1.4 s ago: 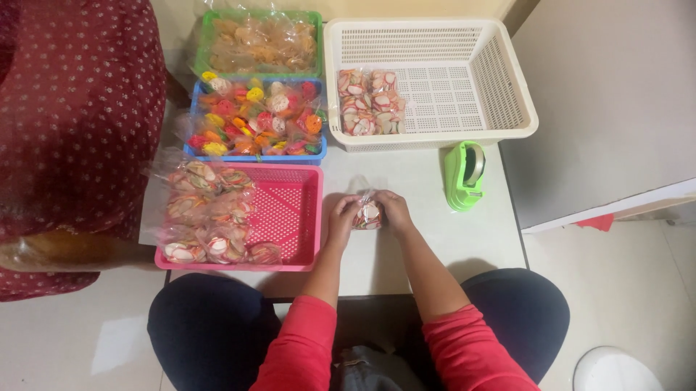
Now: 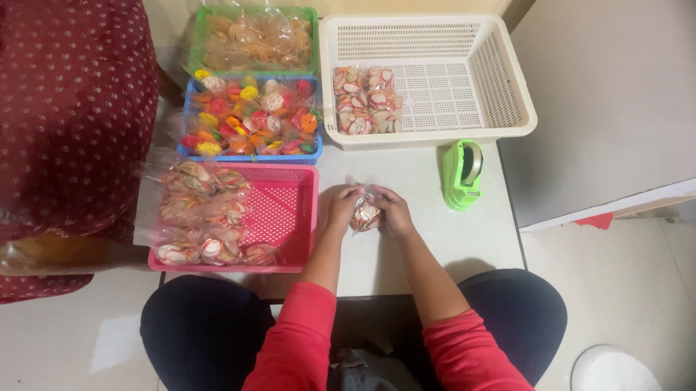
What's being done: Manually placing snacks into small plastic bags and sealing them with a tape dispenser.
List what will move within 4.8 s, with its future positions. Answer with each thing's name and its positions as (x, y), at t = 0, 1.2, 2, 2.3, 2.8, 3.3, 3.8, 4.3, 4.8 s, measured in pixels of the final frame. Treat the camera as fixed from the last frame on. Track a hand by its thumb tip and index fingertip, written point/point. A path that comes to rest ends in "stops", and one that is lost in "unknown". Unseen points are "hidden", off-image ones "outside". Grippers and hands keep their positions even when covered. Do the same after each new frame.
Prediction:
small clear bag of red-rimmed white crackers: (367, 213) (367, 212) (365, 213) (363, 216) (364, 215) (363, 213) (359, 212) (364, 214) (364, 198)
right hand: (369, 201)/(372, 187) (371, 203)/(373, 188) (368, 201)/(367, 192) (368, 202)/(367, 195) (365, 204)/(365, 197) (368, 204)/(365, 198) (364, 206)/(364, 200) (364, 219)/(366, 203) (367, 202)/(371, 188)

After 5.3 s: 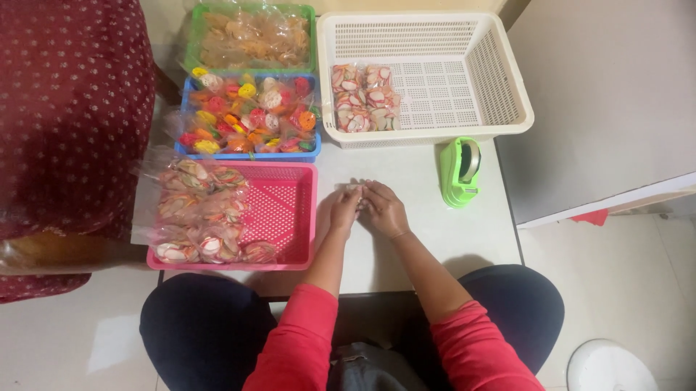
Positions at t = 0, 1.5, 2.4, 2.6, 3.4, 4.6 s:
right hand: (365, 201)/(364, 189) (467, 186)/(476, 188) (456, 215)/(466, 215) (416, 203)/(417, 201) (368, 196)/(395, 176) (370, 190)/(391, 185)

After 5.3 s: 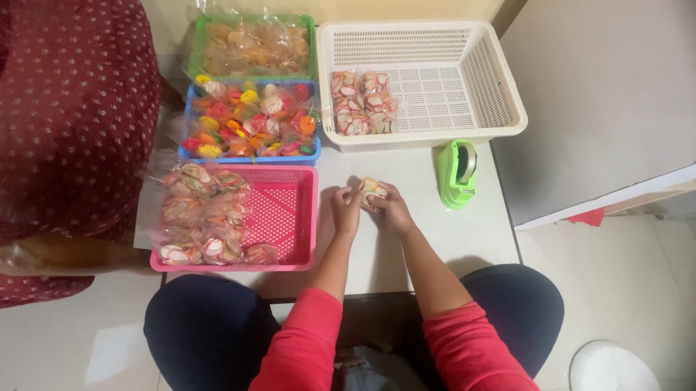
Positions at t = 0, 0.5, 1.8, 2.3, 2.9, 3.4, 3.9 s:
small clear bag of red-rimmed white crackers: (372, 193) (366, 197) (363, 203) (360, 204) (359, 202) (362, 195) (367, 194)
left hand: (362, 192)/(351, 188) (367, 198)/(351, 194) (353, 187)/(353, 205) (342, 186)/(346, 192) (345, 186)/(344, 189) (364, 195)/(347, 190) (365, 194)/(345, 190)
right hand: (370, 196)/(379, 182) (366, 198)/(366, 189) (373, 191)/(369, 184) (367, 192)/(363, 190) (369, 191)/(364, 188) (367, 194)/(366, 189) (381, 186)/(375, 187)

